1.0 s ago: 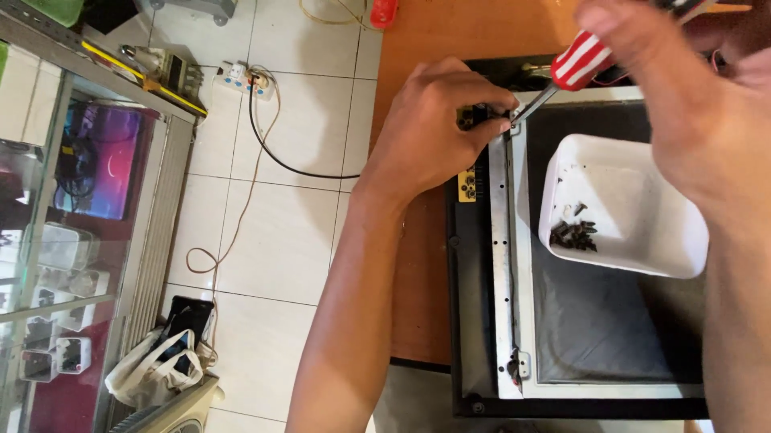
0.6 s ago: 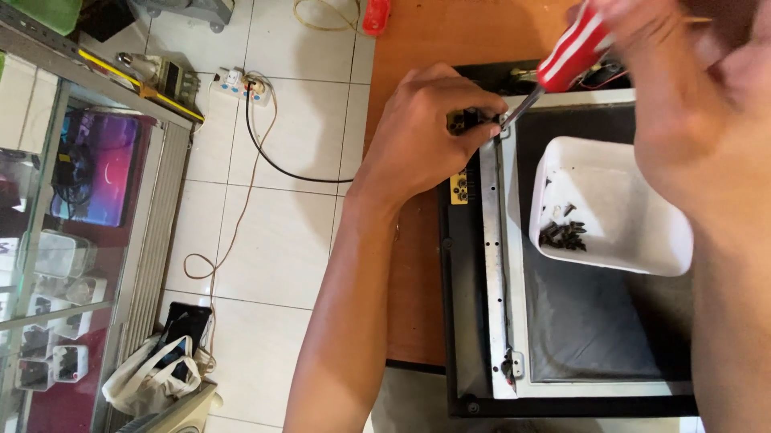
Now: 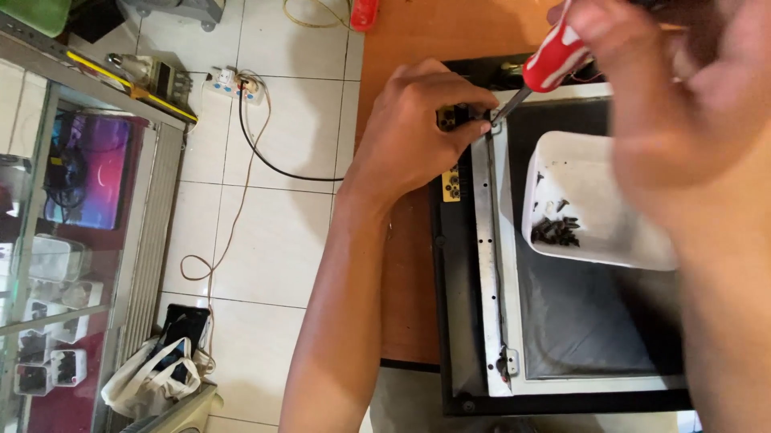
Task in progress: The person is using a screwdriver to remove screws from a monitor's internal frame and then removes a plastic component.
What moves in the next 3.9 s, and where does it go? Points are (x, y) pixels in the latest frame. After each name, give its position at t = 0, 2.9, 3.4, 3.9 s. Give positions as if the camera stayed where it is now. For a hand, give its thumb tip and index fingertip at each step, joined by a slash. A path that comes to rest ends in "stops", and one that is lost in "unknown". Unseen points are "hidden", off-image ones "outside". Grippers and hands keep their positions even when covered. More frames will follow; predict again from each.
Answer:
red and white flag-pattern screwdriver: (557, 58) hidden hidden outside
left hand: (488, 128)/(497, 108) (487, 133)/(498, 105) (489, 128)/(497, 103) (515, 115)/(512, 112)

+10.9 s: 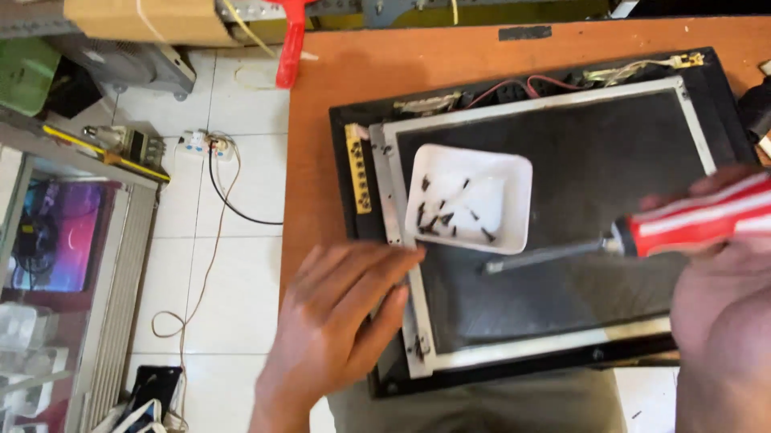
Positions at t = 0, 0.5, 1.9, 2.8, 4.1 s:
red and white flag-pattern screwdriver: (663, 231) (579, 341) (505, 352) (490, 355) (467, 347)
left hand: (404, 286)/(420, 257) (416, 361)/(419, 336) (418, 368)/(416, 333) (420, 367)/(418, 334) (442, 368)/(427, 331)
right hand: outside/(728, 188) (640, 366)/(681, 297) (545, 388)/(566, 307) (545, 381)/(530, 310) (493, 371)/(509, 300)

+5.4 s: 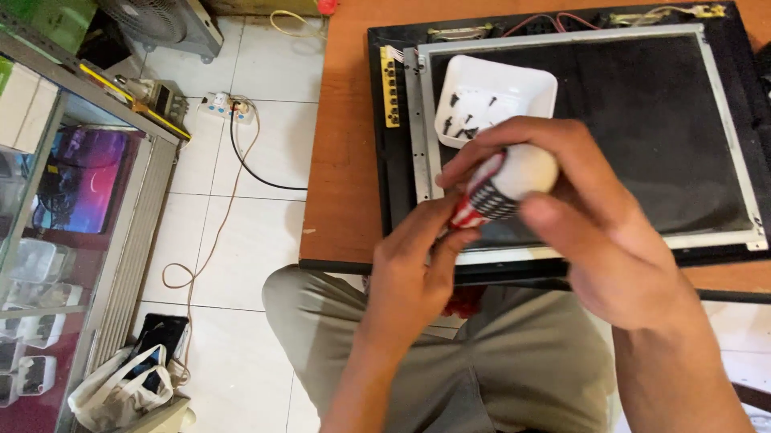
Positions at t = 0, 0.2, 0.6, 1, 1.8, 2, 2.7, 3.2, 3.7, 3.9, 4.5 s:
red and white flag-pattern screwdriver: (492, 192) (496, 190) (449, 198) (480, 189) (471, 188) (480, 179) (479, 177) (481, 170) (472, 199) (474, 182) (450, 196)
left hand: (470, 230)/(468, 205) (480, 244)/(464, 186) (449, 231)/(449, 215) (466, 225)/(454, 208) (457, 224)/(450, 204) (463, 220)/(460, 194) (468, 215)/(459, 207) (462, 213)/(458, 201) (464, 227)/(456, 204) (459, 223)/(451, 203) (452, 228)/(437, 206)
right hand: (515, 204)/(489, 150) (467, 202)/(520, 147) (484, 223)/(499, 126) (458, 235)/(467, 135) (474, 200)/(460, 141) (486, 185)/(474, 130) (485, 182)/(479, 123) (458, 205)/(518, 111) (481, 213)/(456, 156) (451, 207)/(466, 142) (458, 224)/(424, 143)

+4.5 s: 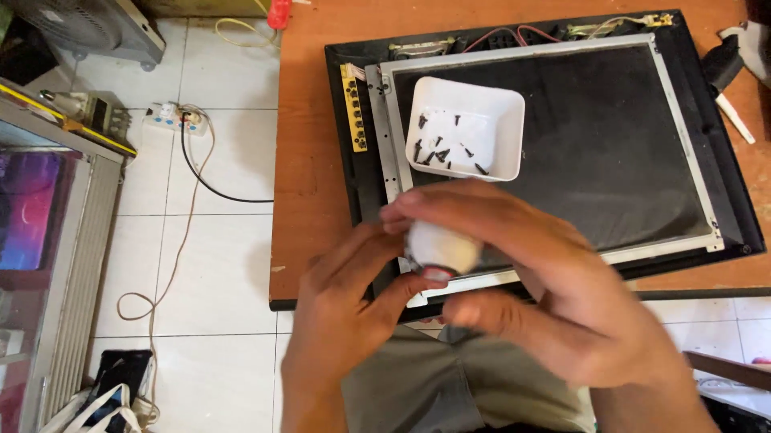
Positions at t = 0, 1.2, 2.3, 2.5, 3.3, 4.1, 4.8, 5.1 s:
red and white flag-pattern screwdriver: (438, 250) (431, 219) (438, 224) (473, 237) outside outside (759, 251) (717, 266)
white plastic tray of screws: (465, 130) (465, 130) (465, 130) (465, 130) (465, 130) (465, 130) (453, 287) (418, 337)
opened monitor with metal inner frame: (538, 162) (538, 162) (538, 162) (538, 162) (544, 175) (565, 149) (554, 145) (539, 146)
left hand: (439, 273)/(422, 250) (448, 269)/(439, 231) (427, 266)/(431, 251) (430, 277)/(421, 226) (455, 306)/(407, 229) (459, 247)/(444, 171) (487, 314)/(418, 242) (456, 364)/(380, 300)
right hand: (455, 305)/(409, 205) (451, 229)/(418, 181) (447, 255)/(429, 204) (460, 234)/(467, 177) outside outside (680, 279)/(744, 216) (640, 296)/(696, 245)

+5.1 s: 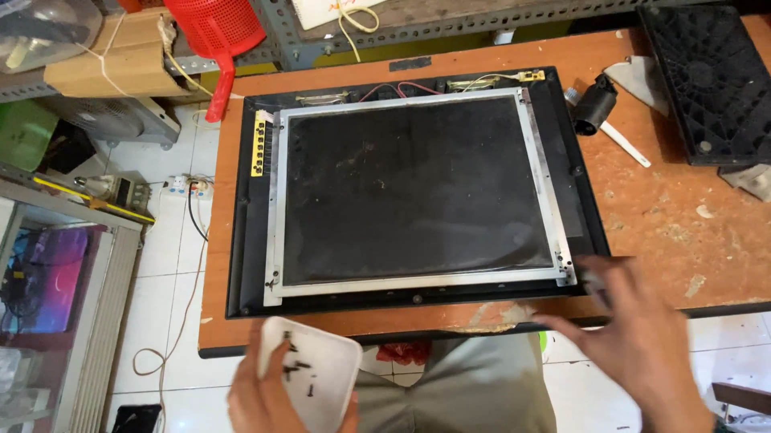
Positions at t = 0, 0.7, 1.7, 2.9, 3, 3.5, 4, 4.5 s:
red and white flag-pattern screwdriver: (598, 286) (496, 239) (726, 145) (447, 252) (429, 248) (555, 202) (602, 246) (601, 221)
white plastic tray of screws: (311, 373) (325, 321) (327, 276) (321, 275) stops
opened monitor with metal inner frame: (410, 192) (396, 158) (383, 128) stops
black plastic monitor stand base: (711, 82) (711, 82) (717, 78) (468, 138) (457, 137) (453, 146) (471, 106) (378, 125)
left hand: (355, 398)/(272, 340) (362, 339)/(299, 295) (381, 290)/(304, 256) (414, 320)/(351, 275) (413, 320)/(351, 275) (443, 306)/(401, 257) (428, 182)/(458, 152) (290, 141)/(303, 138)
right hand: (535, 320)/(579, 267) (459, 254)/(487, 226) (663, 154)/(737, 135) (420, 228)/(417, 218) (412, 233)/(400, 224) (521, 215)/(530, 188) (585, 197)/(590, 187) (583, 181)/(601, 163)

